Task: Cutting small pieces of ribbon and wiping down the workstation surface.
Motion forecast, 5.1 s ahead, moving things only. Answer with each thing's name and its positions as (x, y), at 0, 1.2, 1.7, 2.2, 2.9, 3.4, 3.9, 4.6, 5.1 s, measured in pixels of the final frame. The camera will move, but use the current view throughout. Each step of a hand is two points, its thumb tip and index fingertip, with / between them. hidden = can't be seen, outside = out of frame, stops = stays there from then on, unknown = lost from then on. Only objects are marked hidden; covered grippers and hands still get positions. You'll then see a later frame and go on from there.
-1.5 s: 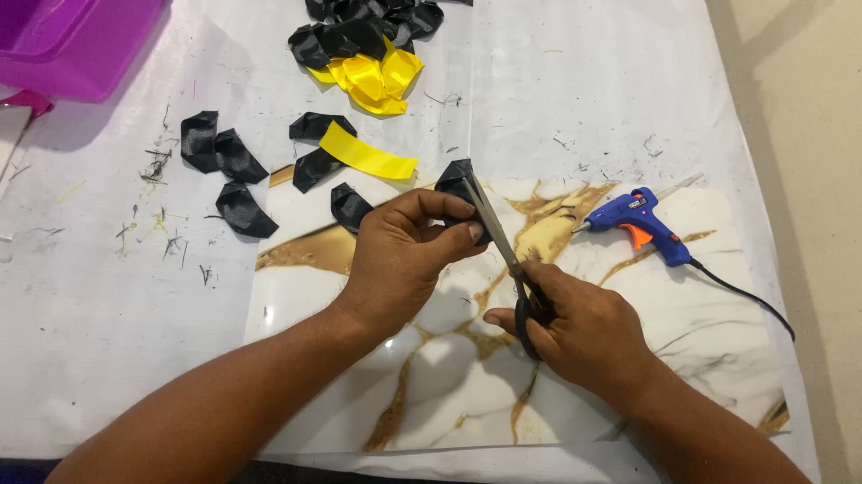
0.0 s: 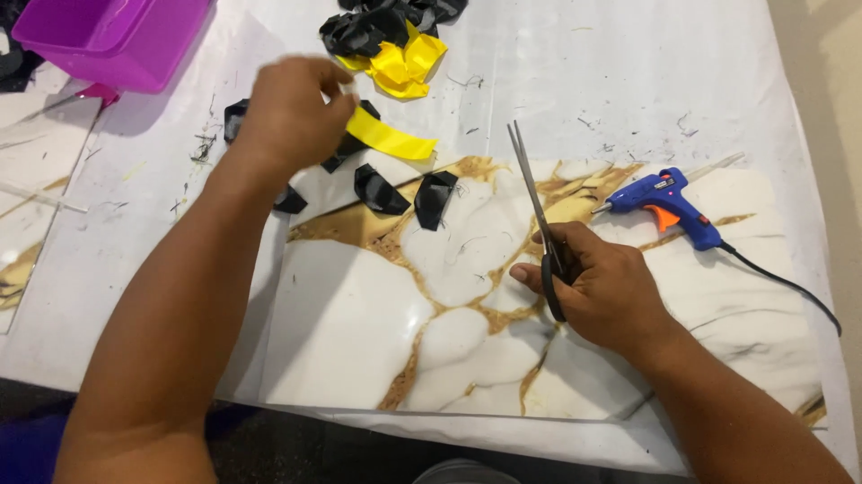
black-handled scissors: (545, 235) (551, 220) (547, 251) (551, 252) (513, 264) stops
folded black ribbon piece: (380, 191) (396, 188) (495, 278) (491, 272) (475, 255) (477, 263) stops
left hand: (352, 92)/(353, 83) (384, 167)/(391, 148) (485, 255)/(489, 246) (483, 257)/(489, 223) (462, 234)/(448, 186) (465, 237)/(450, 194) (469, 238)/(458, 192) stops
right hand: (520, 274)/(541, 245) (527, 271)/(542, 241) (509, 297)/(523, 256) (508, 295)/(525, 255) (501, 315)/(519, 266) (500, 318)/(516, 268) (500, 315)/(515, 268) stops

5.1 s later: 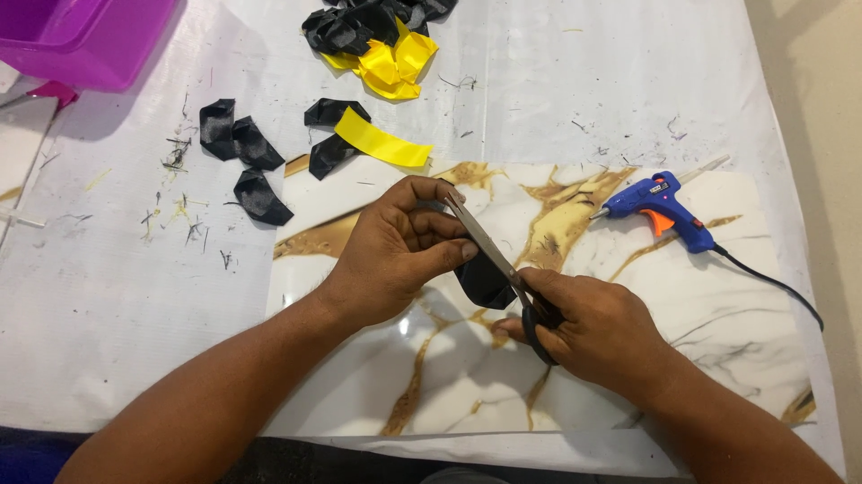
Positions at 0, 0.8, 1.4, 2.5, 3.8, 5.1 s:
black-handled scissors: (515, 278) (555, 248) (578, 234) (522, 266) (518, 263) (559, 246)
folded black ribbon piece: (483, 280) (495, 265) (505, 302) (485, 259) (484, 258) (493, 265)
left hand: (478, 249)/(465, 202) (479, 254)/(475, 208) (497, 290)/(506, 238) (466, 239)/(463, 192) (465, 239)/(460, 184) (480, 251)/(478, 192)
right hand: (507, 324)/(519, 281) (517, 299)/(528, 263) (523, 288)/(541, 250) (503, 315)/(523, 261) (507, 310)/(521, 261) (516, 293)/(532, 251)

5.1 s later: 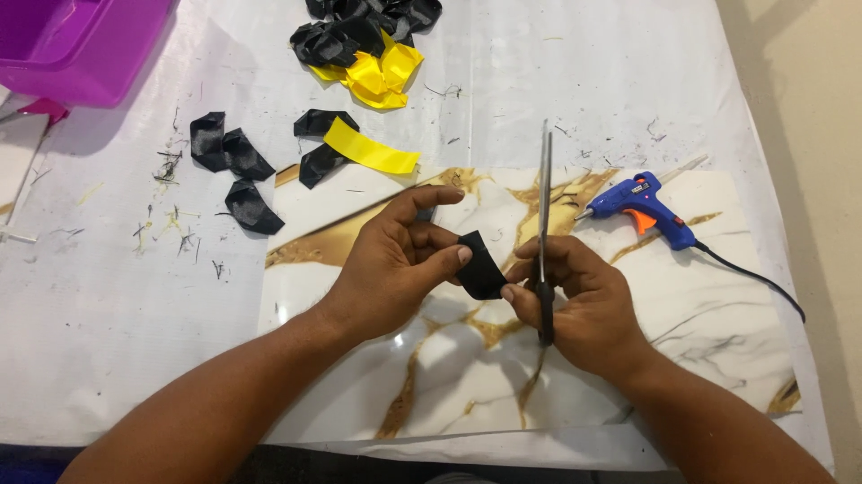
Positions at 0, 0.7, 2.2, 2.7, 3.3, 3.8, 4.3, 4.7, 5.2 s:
black-handled scissors: (543, 246) (560, 231) (499, 266) (499, 269) (499, 268) (501, 268) (512, 260) (526, 242) (526, 241)
folded black ribbon piece: (480, 266) (485, 239) (436, 206) (435, 208) (431, 210) (429, 210) (435, 207) (437, 205) (429, 225)
left hand: (466, 253)/(462, 196) (485, 274)/(490, 251) (458, 236)/(439, 201) (457, 239)/(439, 201) (457, 239)/(440, 202) (456, 234)/(438, 197) (454, 232)/(436, 198) (449, 228)/(440, 194) (429, 249)/(440, 232)
right hand: (503, 294)/(517, 251) (507, 275)/(527, 244) (488, 312)/(502, 262) (488, 315)/(500, 267) (490, 310)/(502, 269) (492, 309)/(505, 270) (497, 300)/(510, 258) (507, 276)/(524, 248) (508, 276)/(522, 252)

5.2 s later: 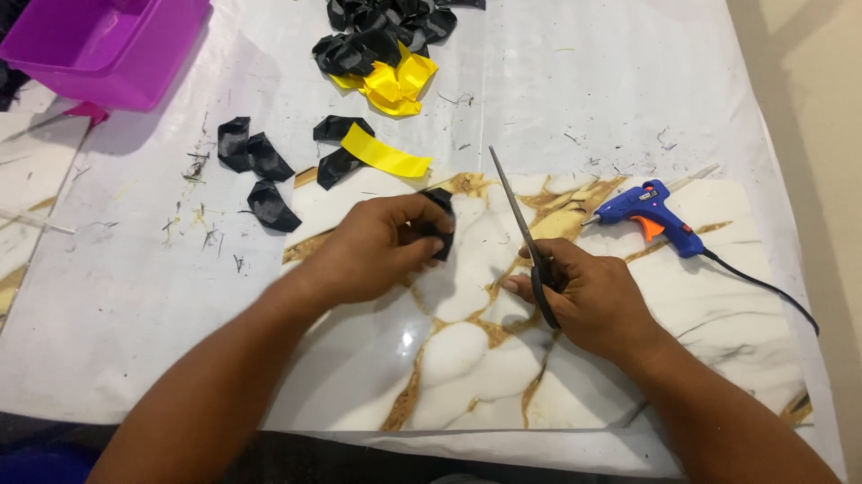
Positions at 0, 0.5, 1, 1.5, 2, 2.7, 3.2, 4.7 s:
black-handled scissors: (531, 245) (529, 249) (527, 256) (542, 239) (564, 231) (559, 238) (528, 242) (514, 260)
folded black ribbon piece: (436, 226) (339, 49) hidden hidden hidden hidden hidden hidden
folded black ribbon piece: (341, 128) (341, 128) (338, 134) (401, 155) (519, 239) (497, 228) (442, 186) (455, 199)
left hand: (436, 249)/(446, 234) (357, 53)/(355, 30) (317, 140)/(336, 100) (398, 181)/(385, 123) (518, 270)/(507, 217) (490, 264)/(503, 250) (462, 222)/(453, 206) (476, 239)/(468, 222)
right hand: (512, 278)/(527, 255) (512, 288)/(526, 261) (510, 293)/(525, 261) (516, 283)/(527, 254) (521, 282)/(538, 244) (527, 283)/(544, 243) (515, 300)/(530, 249) (504, 306)/(515, 257)

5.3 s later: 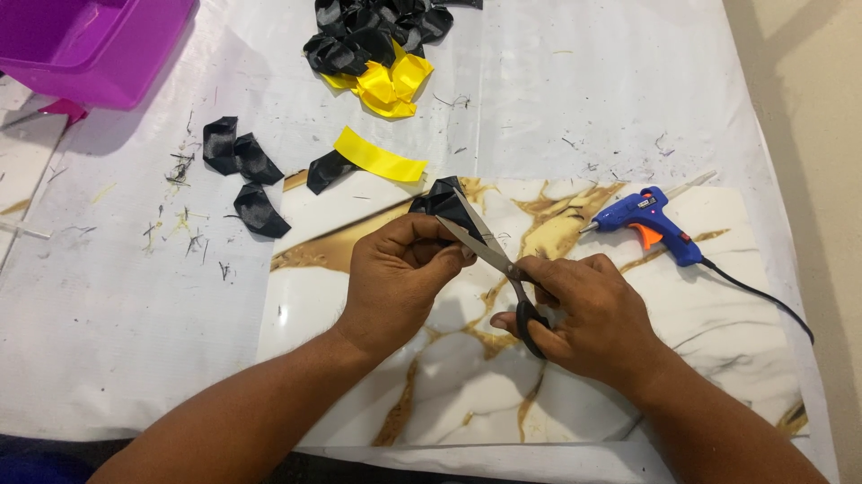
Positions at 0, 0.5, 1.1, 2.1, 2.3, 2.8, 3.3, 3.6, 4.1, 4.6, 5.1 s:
black-handled scissors: (512, 270) (513, 272) (513, 272) (512, 274) (512, 274) (513, 274) (519, 267) (542, 251) (568, 248) (598, 239) (562, 255)
folded black ribbon piece: (453, 208) (453, 210) (451, 206) (449, 208) (450, 208) (449, 210) (448, 210) (447, 210) (496, 247) stops
left hand: (471, 247)/(464, 232) (474, 248)/(467, 234) (476, 247)/(466, 233) (472, 249)/(460, 238) (472, 250)/(461, 235) (475, 252)/(463, 238) (465, 247)/(460, 235) (465, 247)/(460, 234) (495, 283)/(503, 268) stops
right hand: (501, 318)/(512, 268) (501, 318)/(515, 268) (502, 319)/(515, 273) (498, 322)/(513, 277) (501, 320)/(516, 275) (500, 319)/(516, 277) (503, 310)/(525, 267) (514, 295)/(536, 255) (511, 297)/(536, 256) (543, 274)/(567, 242) (512, 302)/(532, 265)

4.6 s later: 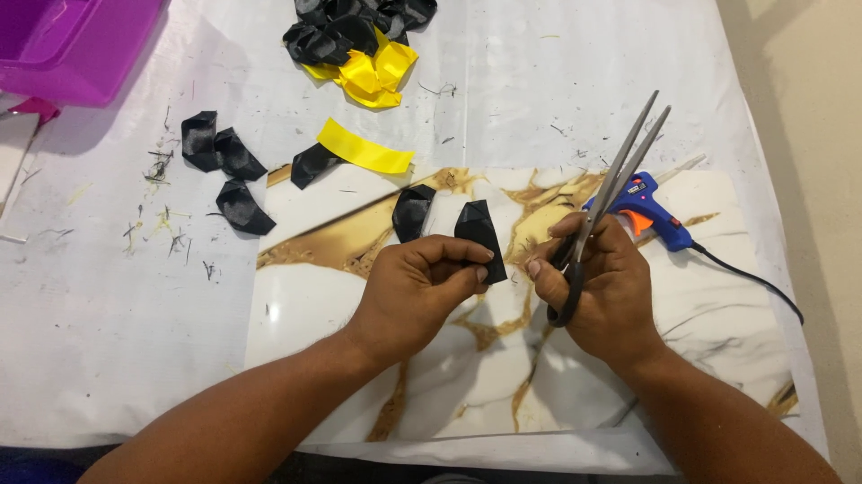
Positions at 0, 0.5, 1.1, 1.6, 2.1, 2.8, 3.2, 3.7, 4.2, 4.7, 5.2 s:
black-handled scissors: (587, 226) (551, 243) (568, 228) (552, 230) (539, 241) (515, 240) (535, 221) (532, 225) (533, 233) (548, 244) (560, 245)
folded black ribbon piece: (412, 212) (412, 212) (412, 212) (412, 212) (412, 212) (412, 212) (412, 212) (421, 215) (422, 216) (491, 280) (501, 292)
folded black ribbon piece: (478, 239) (482, 240) (476, 232) (483, 241) (422, 162) hidden hidden hidden hidden hidden hidden
left hand: (482, 272)/(487, 255) (485, 274)/(488, 257) (473, 265)/(478, 251) (469, 252)/(476, 241) (404, 171)/(425, 162) (504, 201)/(490, 190) (397, 198)/(414, 165) (407, 206)/(420, 165) (409, 191)/(419, 153) (485, 251)/(504, 232) (492, 267)/(512, 244)
right hand: (532, 263)/(556, 230) (502, 292)/(522, 254) (510, 278)/(533, 236) (509, 283)/(526, 246) (507, 282)/(510, 255) (526, 275)/(530, 234) (522, 256)/(544, 219) (514, 267)/(539, 231) (515, 273)/(537, 239) (500, 296)/(518, 255) (508, 294)/(529, 253)

